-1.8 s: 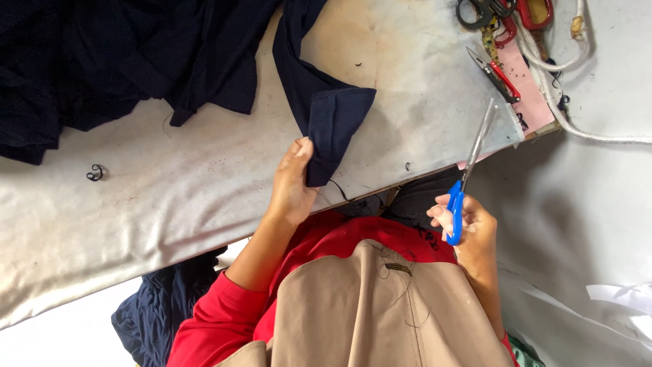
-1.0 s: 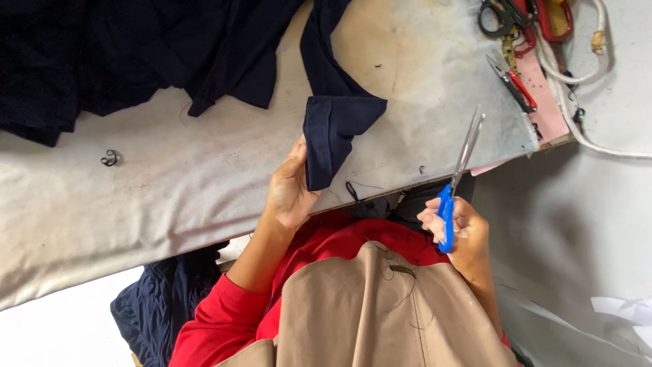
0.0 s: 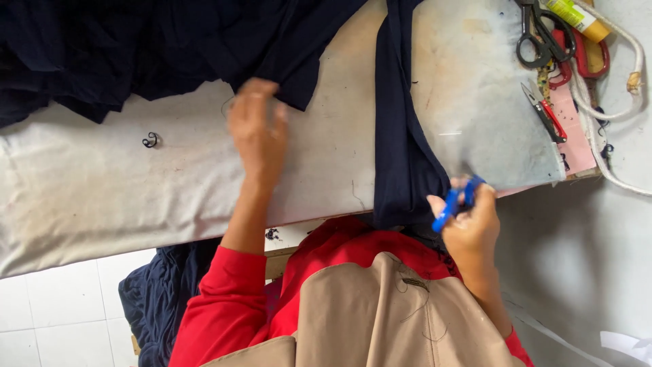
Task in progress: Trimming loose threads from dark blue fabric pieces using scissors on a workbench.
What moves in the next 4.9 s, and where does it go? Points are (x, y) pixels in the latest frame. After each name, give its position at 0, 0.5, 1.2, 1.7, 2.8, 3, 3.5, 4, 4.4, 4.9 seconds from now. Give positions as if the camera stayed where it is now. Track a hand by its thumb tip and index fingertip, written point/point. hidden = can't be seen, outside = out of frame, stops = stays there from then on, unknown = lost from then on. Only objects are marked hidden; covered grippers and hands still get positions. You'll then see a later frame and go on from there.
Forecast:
blue-handled scissors: (458, 194) outside (535, 112) (546, 140) (511, 99) (510, 104) (511, 109) (543, 56) (546, 65) (546, 65)
red and black thread snips: (546, 115) (546, 115) (546, 115) (546, 115) (546, 115) (546, 115) (546, 115) (549, 112) (551, 109) (567, 147)
dark navy garment: (402, 127) (450, 11) (369, 54) (389, 65) (403, 47) (408, 56) (357, 54) (353, 62) (355, 60) (336, 50)
left hand: (280, 102)/(276, 88) (211, 60)/(202, 60) (401, 149)/(408, 141) (311, 79)/(326, 75) (409, 135)/(416, 118) (403, 139)/(403, 123) (124, 68)/(117, 54) (302, 140)/(314, 136) (366, 150)/(372, 147) (295, 56)/(302, 62)
right hand: (433, 193)/(459, 181) outside (511, 143)/(523, 144) (514, 169)/(521, 159) (483, 134)/(501, 129) (484, 137)/(502, 135) (496, 146)/(508, 139) (534, 92)/(570, 70) (555, 124)/(549, 122) (561, 155)/(573, 146)

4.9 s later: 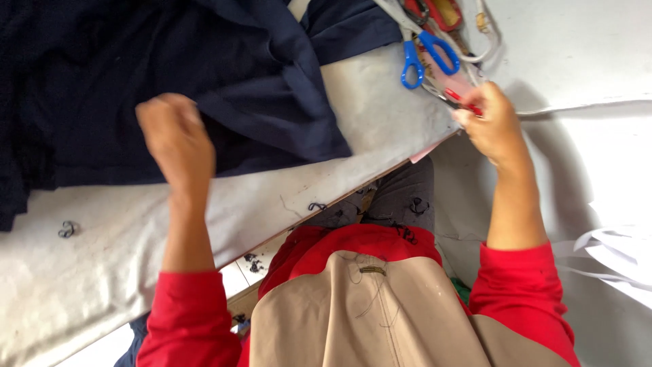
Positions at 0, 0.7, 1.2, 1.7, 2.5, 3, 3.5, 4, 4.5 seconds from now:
red and black thread snips: (458, 101) (355, 146) (336, 105) (337, 114) (344, 110) (402, 214) (344, 103) (364, 106) (470, 91)
dark navy garment: (219, 87) (202, 100) (202, 78) (212, 66) (219, 62) (207, 65) (207, 65) (204, 65) (242, 75)
left hand: (177, 106)/(187, 110) (255, 127)/(255, 130) (289, 96)/(279, 116) (298, 91)/(296, 88) (307, 90)/(309, 90) (285, 71)/(291, 81) (302, 84)/(313, 81) (303, 96)/(302, 73) (286, 85)/(277, 58)
right hand: (459, 109)/(465, 98) (355, 151)/(351, 142) (299, 112)/(314, 105) (325, 91)/(320, 99) (329, 90)/(324, 101) (378, 203)/(391, 217) (328, 88)/(329, 82) (332, 110)/(331, 102) (443, 88)/(453, 78)

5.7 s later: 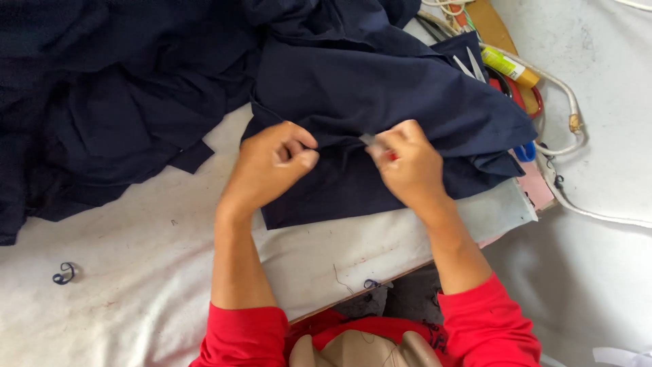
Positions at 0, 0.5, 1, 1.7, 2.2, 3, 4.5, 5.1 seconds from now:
red and black thread snips: (382, 149) (496, 122) (482, 153) (430, 192) (407, 286) (422, 198) (436, 219) (421, 174)
dark navy garment: (367, 107) (375, 110) (381, 98) (390, 101) (385, 95) stops
left hand: (313, 159)/(313, 145) (423, 208)/(421, 205) (327, 138)/(343, 149) (367, 143)/(377, 165) (389, 155)/(394, 165) (383, 158)/(389, 153) (374, 149)/(381, 149) (377, 151)/(385, 151)
right hand: (374, 149)/(377, 143) (477, 114)/(472, 119) (483, 139)/(467, 134) (405, 174)/(404, 176) (389, 285)/(391, 294) (399, 195)/(410, 191) (438, 216)/(406, 201) (412, 172)/(407, 180)

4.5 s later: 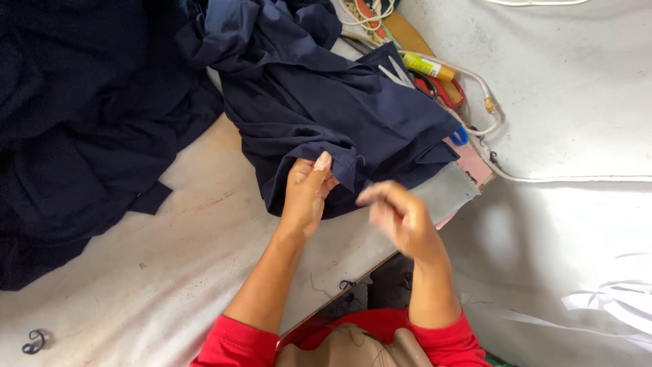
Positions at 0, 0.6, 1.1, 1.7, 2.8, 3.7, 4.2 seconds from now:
red and black thread snips: (387, 209) (370, 172) (376, 197) (391, 208) (373, 176) (352, 170) (376, 143)
left hand: (326, 158)/(333, 156) (329, 159)/(337, 157) (335, 159)/(340, 161) (341, 159)/(346, 159) (350, 179)/(340, 204) (311, 147)/(310, 146) (320, 158)/(319, 148)
right hand: (386, 206)/(360, 199) (361, 172)/(359, 180) (349, 189)/(351, 191) (376, 226)/(370, 222) (361, 169)/(362, 167) (328, 174)/(333, 158) (356, 150)/(350, 149)

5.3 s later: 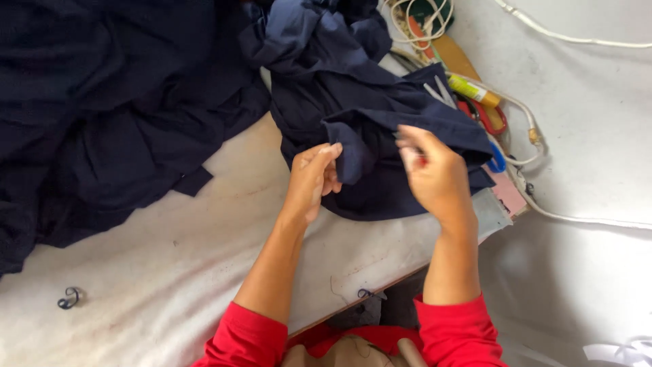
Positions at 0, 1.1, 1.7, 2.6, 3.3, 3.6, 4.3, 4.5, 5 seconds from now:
red and black thread snips: (416, 153) (397, 192) (393, 194) (482, 193) (473, 225) (471, 227) (442, 230) (442, 224) (408, 173)
dark navy garment: (362, 112) (362, 110) (362, 113) (362, 109) (307, 136) (302, 135) (305, 132) (304, 142) (304, 142)
left hand: (338, 150)/(340, 163) (355, 158)/(363, 161) (362, 161)/(368, 163) (357, 169)/(341, 166) (80, 190)/(67, 167) (83, 181)/(69, 169) (169, 155)/(174, 145) (175, 156)/(153, 130) (367, 264)/(369, 242)
right hand: (406, 150)/(399, 128) (381, 189)/(391, 185) (378, 188)/(386, 185) (462, 185)/(450, 181) (465, 222)/(444, 206) (462, 221)/(440, 205) (427, 225)/(424, 230) (425, 221)/(423, 225) (467, 169)/(480, 155)

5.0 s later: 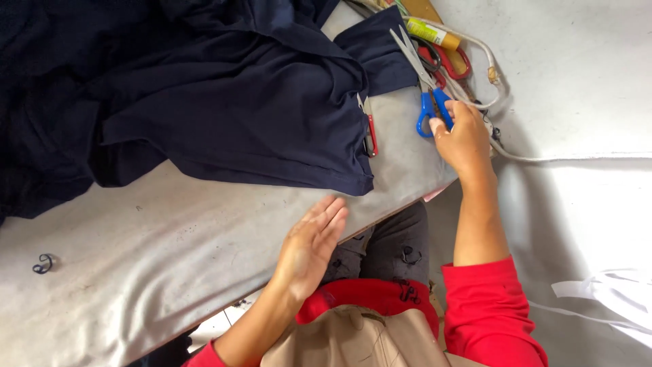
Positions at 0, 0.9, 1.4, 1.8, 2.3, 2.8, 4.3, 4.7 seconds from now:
blue-handled scissors: (429, 89) (449, 226) (375, 189) (383, 196) (395, 204) (387, 198) (394, 192) (387, 187)
left hand: (325, 218)/(331, 199) (309, 157)/(308, 151) (308, 158)/(312, 145) (318, 163)/(319, 143) (328, 172)/(323, 148) (332, 177)/(326, 153) (314, 163)/(308, 142) (320, 169)/(309, 143)
right hand: (434, 123)/(446, 108) (437, 246)/(435, 221) (376, 226)/(394, 208) (383, 229)/(399, 221) (394, 230)/(411, 229) (374, 230)/(401, 222) (401, 217)/(415, 217) (399, 213)/(409, 209)

